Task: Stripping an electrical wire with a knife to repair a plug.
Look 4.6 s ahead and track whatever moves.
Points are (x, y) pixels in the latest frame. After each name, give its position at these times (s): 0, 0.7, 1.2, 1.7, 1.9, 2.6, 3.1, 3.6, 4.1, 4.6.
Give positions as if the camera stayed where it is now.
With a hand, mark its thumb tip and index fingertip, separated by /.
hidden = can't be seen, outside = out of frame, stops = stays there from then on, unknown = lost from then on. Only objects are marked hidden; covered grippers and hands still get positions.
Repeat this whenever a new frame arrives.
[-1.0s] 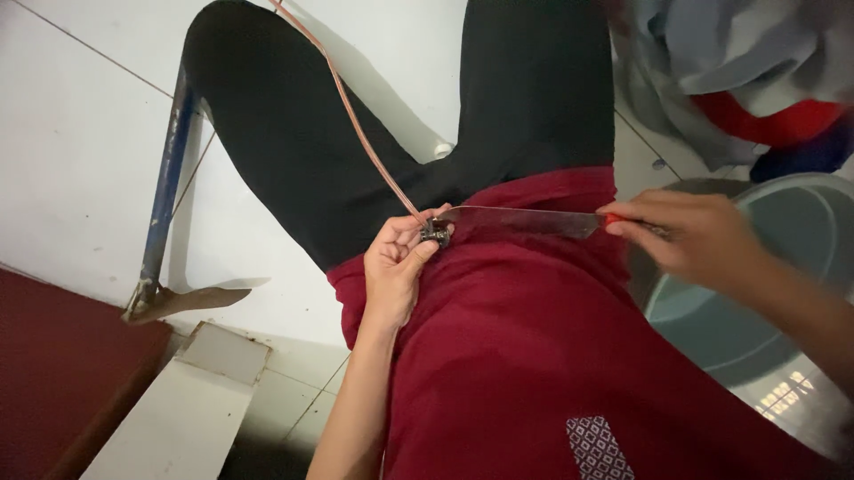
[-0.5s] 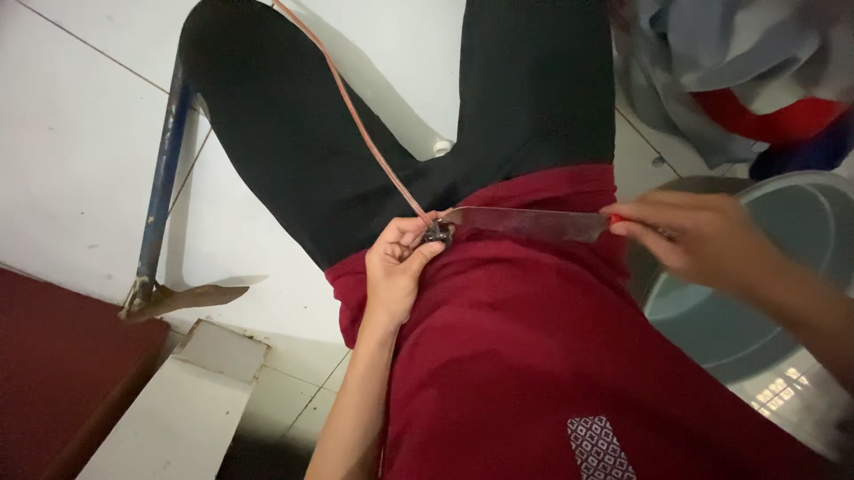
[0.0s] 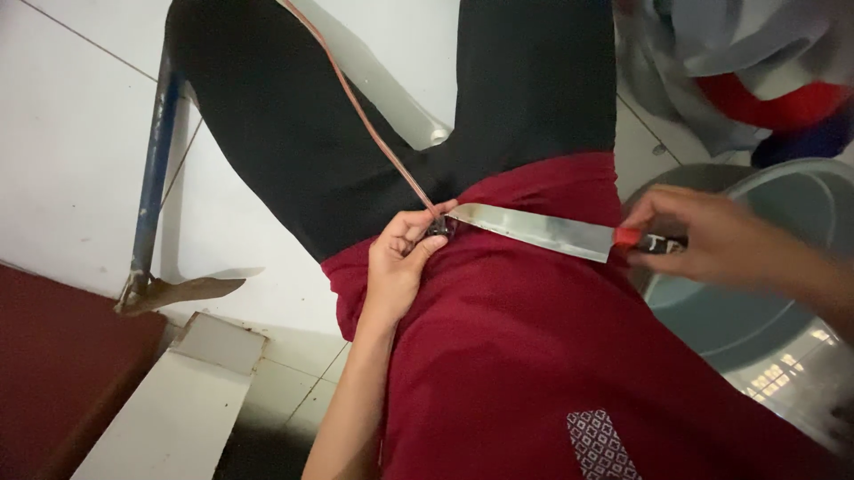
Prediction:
kitchen knife with red and black handle: (566, 235) (572, 212) (570, 216) (570, 218) (573, 202) (572, 210) (572, 217) (578, 224) (563, 224) (566, 225)
small black plug insert: (440, 228) (441, 231) (442, 229) (441, 234) (436, 234) (436, 236) (441, 243) (438, 253) (438, 247) (444, 239)
orange electrical wire: (356, 104) (360, 103) (357, 94) (367, 99) (375, 100) (369, 102) (368, 105) (342, 86) (343, 77) (344, 74)
right hand: (640, 266)/(623, 228) (652, 243)/(644, 209) (648, 241)/(637, 206) (651, 258)/(636, 222) (662, 227)/(639, 190) (655, 222)/(636, 188) (635, 251)/(640, 221) (616, 236)/(627, 211) (637, 234)/(613, 212) (626, 252)/(612, 222)

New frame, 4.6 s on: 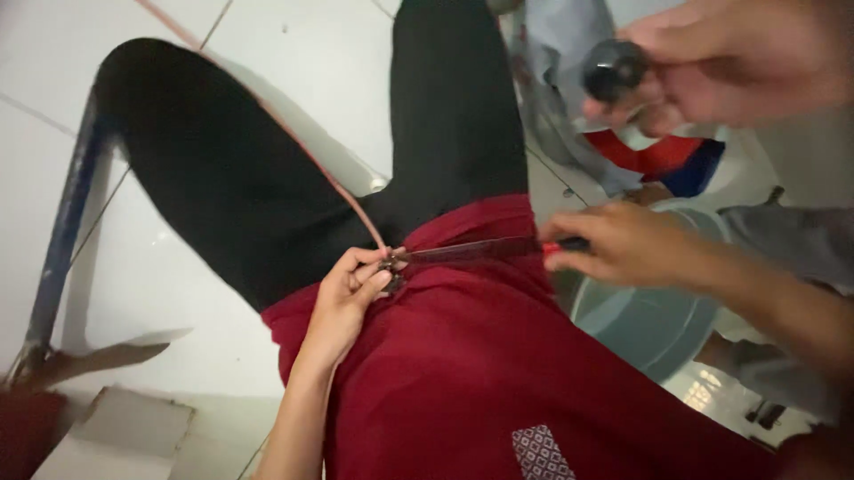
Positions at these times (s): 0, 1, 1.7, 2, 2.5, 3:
kitchen knife with red and black handle: (500, 248) (503, 237) (352, 33) (349, 18) (335, 27) (335, 27)
small black plug insert: (391, 272) (393, 279) (333, 240) (302, 231) (294, 234) (299, 219)
orange electrical wire: (280, 123) (302, 142) (260, 96) (224, 59) (208, 67) (205, 62)
left hand: (386, 271)/(388, 258) (388, 276)/(391, 262) (309, 233)/(331, 208) (277, 225)/(297, 197) (255, 224)/(268, 201) (255, 207)/(272, 179)
right hand: (557, 268)/(542, 242) (579, 263)/(553, 228) (372, 84)/(371, 48) (355, 80)/(366, 54) (295, 196)/(292, 201) (306, 178)/(304, 183)

